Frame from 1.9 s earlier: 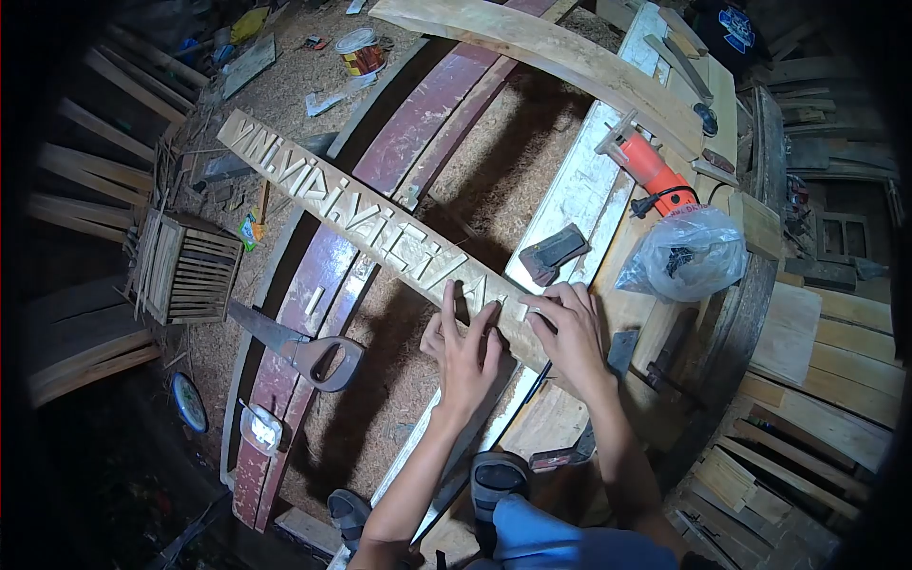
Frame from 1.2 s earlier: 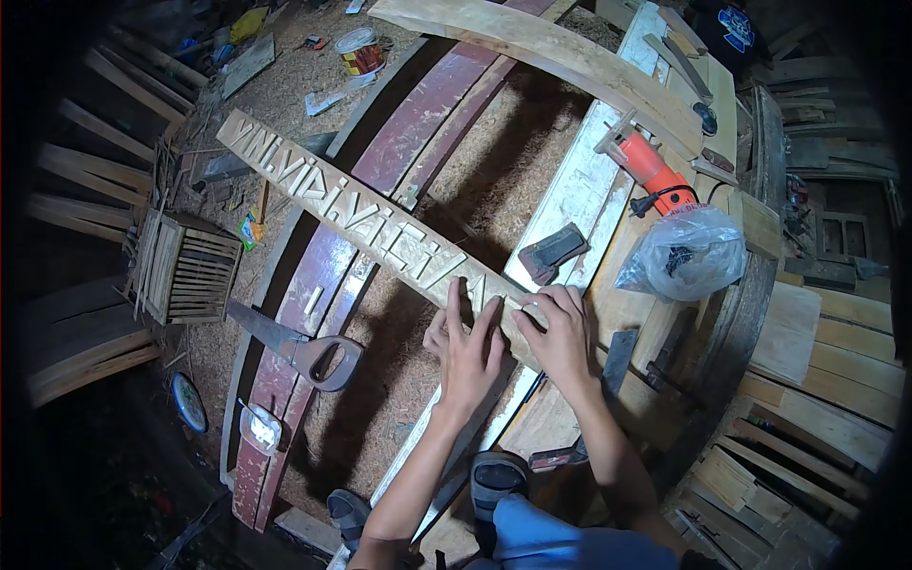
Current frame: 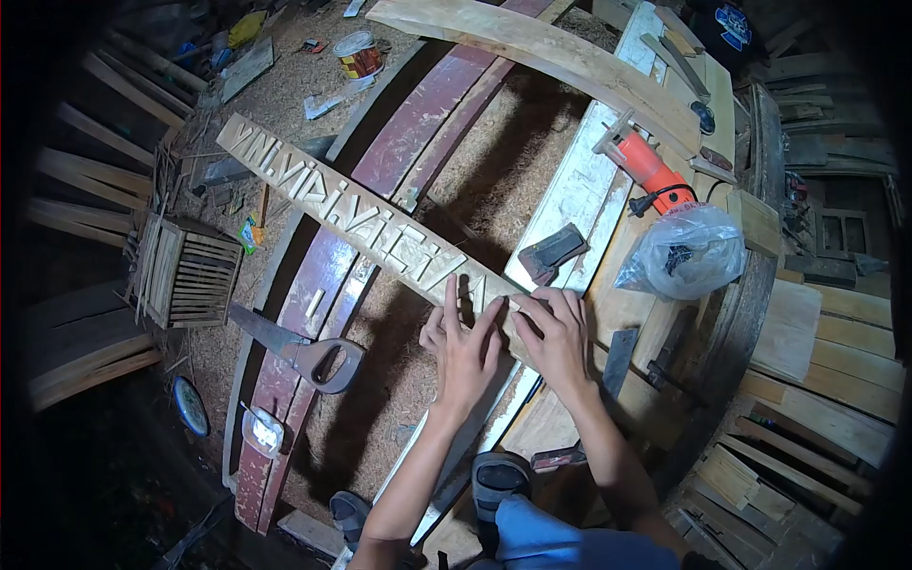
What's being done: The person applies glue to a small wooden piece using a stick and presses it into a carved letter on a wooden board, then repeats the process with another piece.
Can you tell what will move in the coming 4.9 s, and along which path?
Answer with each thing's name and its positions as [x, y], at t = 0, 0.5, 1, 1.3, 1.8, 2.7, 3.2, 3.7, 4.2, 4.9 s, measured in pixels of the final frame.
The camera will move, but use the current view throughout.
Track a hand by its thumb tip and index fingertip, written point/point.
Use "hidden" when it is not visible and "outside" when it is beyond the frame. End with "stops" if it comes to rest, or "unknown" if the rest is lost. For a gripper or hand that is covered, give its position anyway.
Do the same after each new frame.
small wooden piece: [512, 304] [512, 303] [512, 302] [515, 301] [527, 301] [505, 288] [509, 286] [516, 293] [523, 313] [493, 342]
left hand: [494, 330]/[497, 300] [498, 328]/[503, 305] [498, 325]/[501, 304] [498, 326]/[501, 302] [498, 328]/[502, 306] [498, 328]/[502, 301] [496, 330]/[502, 303] [495, 328]/[500, 300] [487, 347]/[490, 319] [414, 368]/[410, 348]
right hand: [519, 314]/[521, 295] [516, 313]/[520, 293] [515, 309]/[521, 293] [519, 308]/[523, 295] [527, 305]/[527, 293] [515, 284]/[506, 279] [525, 283]/[514, 275] [528, 295]/[521, 284] [524, 316]/[522, 302] [480, 355]/[484, 344]

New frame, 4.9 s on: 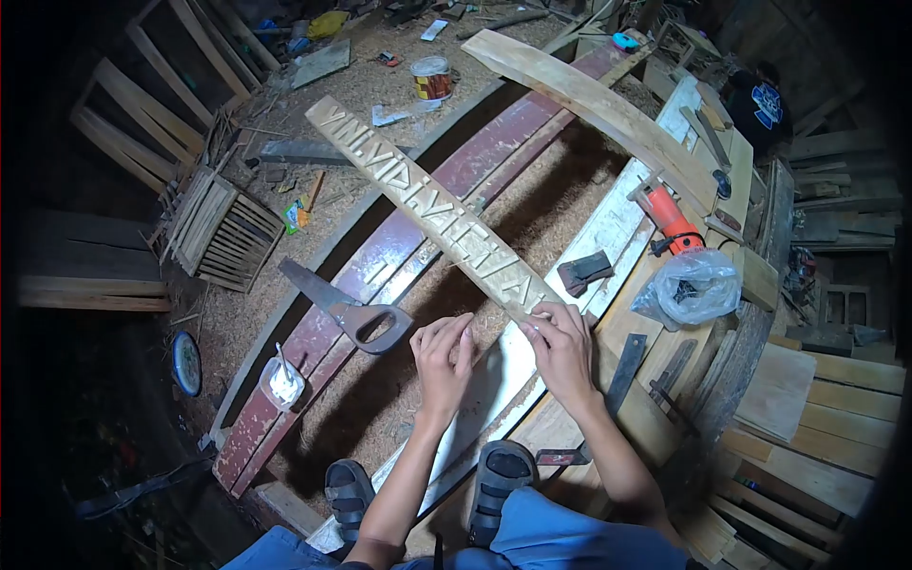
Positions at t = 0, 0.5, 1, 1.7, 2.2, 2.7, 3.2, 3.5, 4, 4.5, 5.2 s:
small wooden piece: [537, 318] [506, 255] [488, 248] [327, 368] [274, 378] [276, 391] hidden hidden hidden [254, 390] [574, 340]
left hand: [468, 330]/[468, 313] [453, 278]/[443, 259] [457, 272]/[455, 264] [300, 367]/[293, 363] [285, 399]/[248, 384] [291, 403]/[255, 379] [292, 404]/[256, 379] [296, 404]/[258, 379] [284, 404]/[249, 382] [258, 396]/[240, 371] [486, 366]/[486, 354]
right hand: [525, 326]/[529, 320] [501, 264]/[499, 250] [490, 257]/[489, 241] [327, 371]/[314, 361] [278, 383]/[275, 376] [278, 392]/[278, 383] [277, 383]/[277, 377] [275, 384]/[274, 378] [268, 387]/[264, 382] [248, 393]/[259, 389] [563, 340]/[562, 342]

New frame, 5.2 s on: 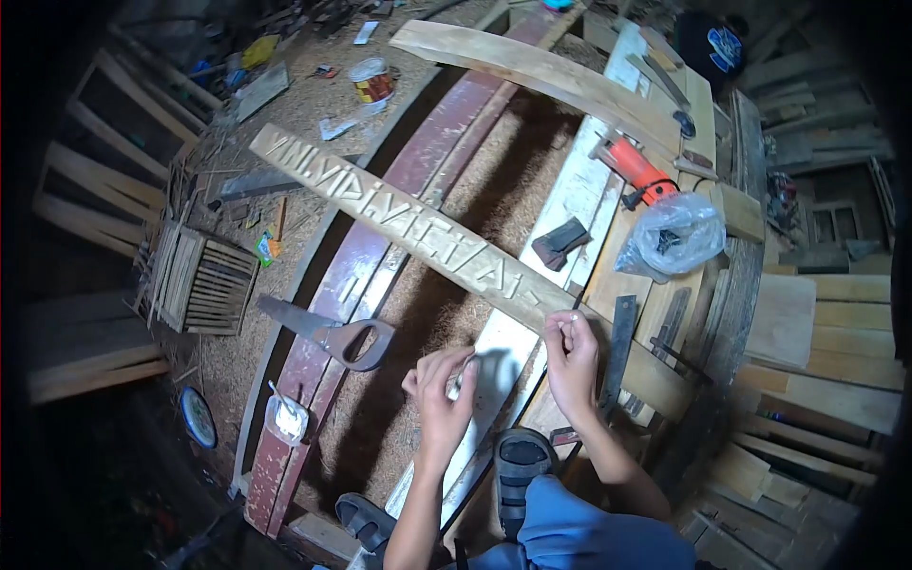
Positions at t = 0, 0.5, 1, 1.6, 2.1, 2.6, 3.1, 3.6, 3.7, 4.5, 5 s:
small wooden piece: [559, 318] [556, 292] [538, 292] [538, 291] [547, 280] [547, 274] [538, 287] hidden hidden hidden hidden
left hand: [474, 363]/[471, 350] [507, 312]/[503, 289] [513, 302]/[509, 277] [517, 300]/[512, 277] [519, 299]/[516, 277] unknown
right hand: [547, 319]/[547, 322] [549, 286]/[553, 285] [544, 289]/[550, 288] [544, 290]/[548, 288] [545, 279]/[549, 279] [546, 271]/[549, 271] [543, 284]/[547, 284] [539, 290]/[544, 291] [534, 295]/[539, 295] [536, 296]/[539, 293] [552, 291]/[554, 288]

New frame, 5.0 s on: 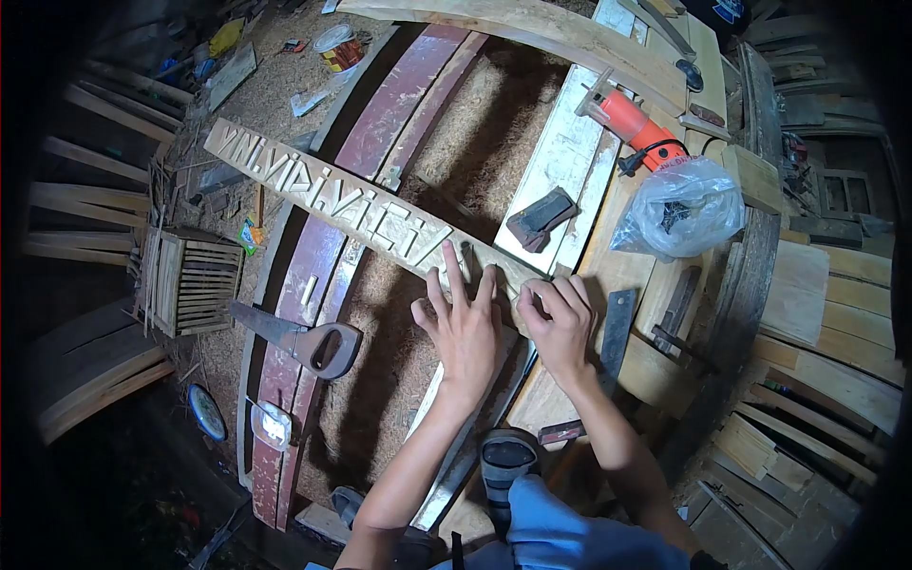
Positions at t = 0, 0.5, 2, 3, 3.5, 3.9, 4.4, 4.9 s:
small wooden piece: [510, 288] [510, 288] [510, 288] [478, 301] [470, 306] [474, 305] [466, 320] [385, 396]
left hand: [482, 305]/[489, 267] [490, 304]/[490, 272] [483, 313]/[482, 284] [478, 313]/[466, 293] [473, 318]/[460, 298] [478, 316]/[464, 297] [475, 331]/[457, 312] [405, 393]/[380, 376]
right hand: [529, 287]/[531, 284] [534, 289]/[538, 286] [531, 291]/[534, 288] [512, 270]/[507, 265] [501, 267]/[498, 263] [531, 269]/[532, 262] [523, 296]/[531, 264] [434, 398]/[419, 359]

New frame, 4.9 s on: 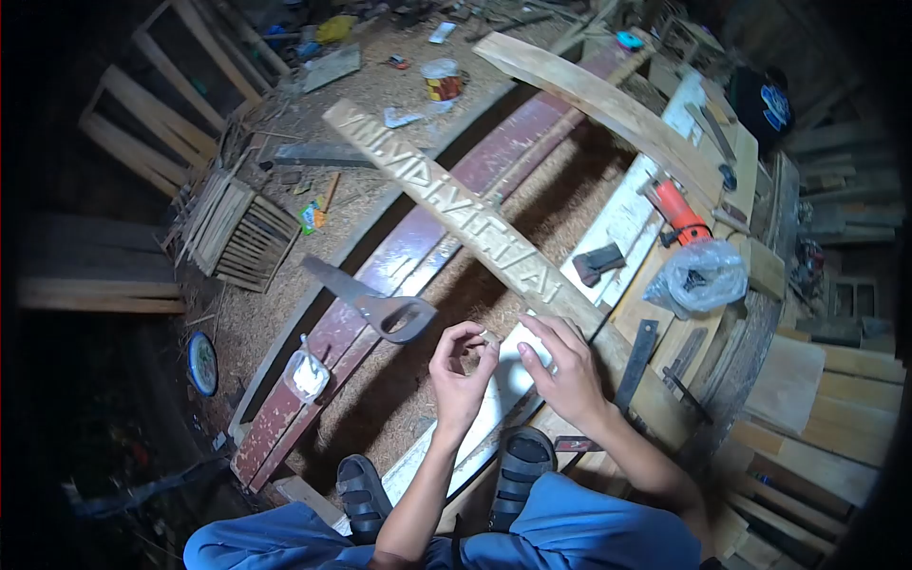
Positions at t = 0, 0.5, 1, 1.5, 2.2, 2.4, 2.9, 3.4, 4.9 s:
small wooden piece: [487, 336] [324, 372] [259, 393] [267, 383] [267, 386] [259, 386] [209, 392] [237, 407] [233, 427]
flat wooden glue stick: [306, 352] [306, 352] [306, 352] [301, 357] [293, 365] [282, 366] [207, 372] [241, 385] [240, 411]
left hand: [496, 344]/[481, 325] [330, 370]/[331, 356] [260, 390]/[266, 377] [278, 387]/[276, 373] [273, 386]/[276, 378] [263, 386]/[269, 376] [215, 396]/[218, 376] [254, 416]/[240, 387] [255, 439]/[239, 400]
right hand: [525, 345]/[524, 312] [349, 387]/[331, 354] [267, 393]/[270, 381] [273, 378]/[277, 365] [290, 361]/[297, 362] [280, 364]/[285, 357] [198, 368]/[207, 355] [228, 370]/[242, 359] [229, 403]/[239, 389]

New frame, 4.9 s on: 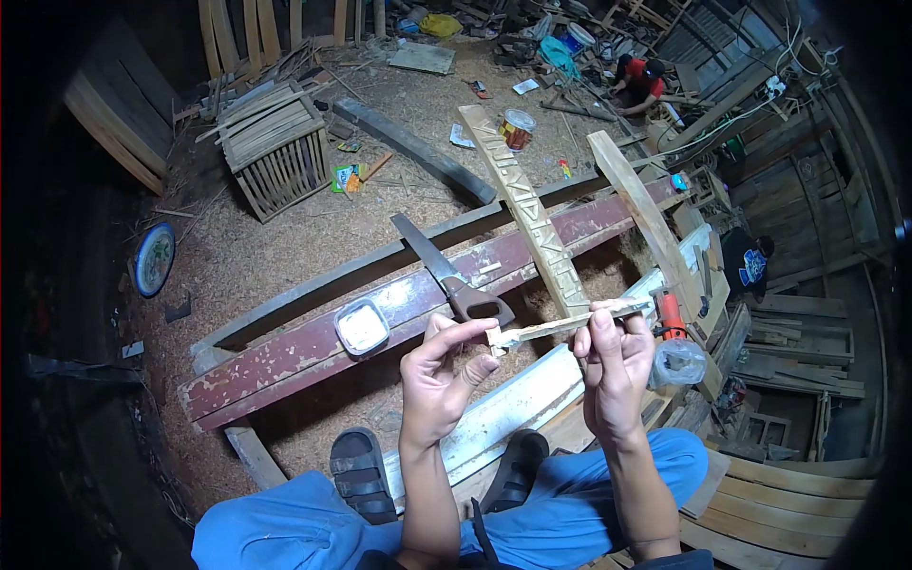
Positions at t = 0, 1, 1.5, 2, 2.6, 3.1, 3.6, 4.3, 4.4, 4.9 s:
small wooden piece: [496, 341] [457, 326] [478, 333] [488, 340] [484, 349] [489, 354] [484, 353] [486, 352] [485, 353] [492, 348]
flat wooden glue stick: [573, 322] [519, 382] [561, 354] [571, 338] [568, 345] [584, 355] [584, 350] [584, 349] [586, 358] [583, 359]
left hand: [503, 360]/[490, 317] [458, 337]/[454, 305] [479, 345]/[476, 309] [488, 353]/[486, 314] [486, 369]/[480, 325] [494, 380]/[486, 331] [488, 373]/[479, 324] [490, 373]/[478, 330] [494, 374]/[482, 329] [493, 366]/[480, 325]
right hand: [598, 310]/[589, 304] [535, 405]/[524, 397] [546, 378]/[560, 350] [575, 350]/[574, 328] [572, 353]/[573, 335] [593, 365]/[598, 343] [586, 362]/[594, 343] [580, 364]/[588, 347] [579, 364]/[588, 348] [565, 370]/[581, 353]

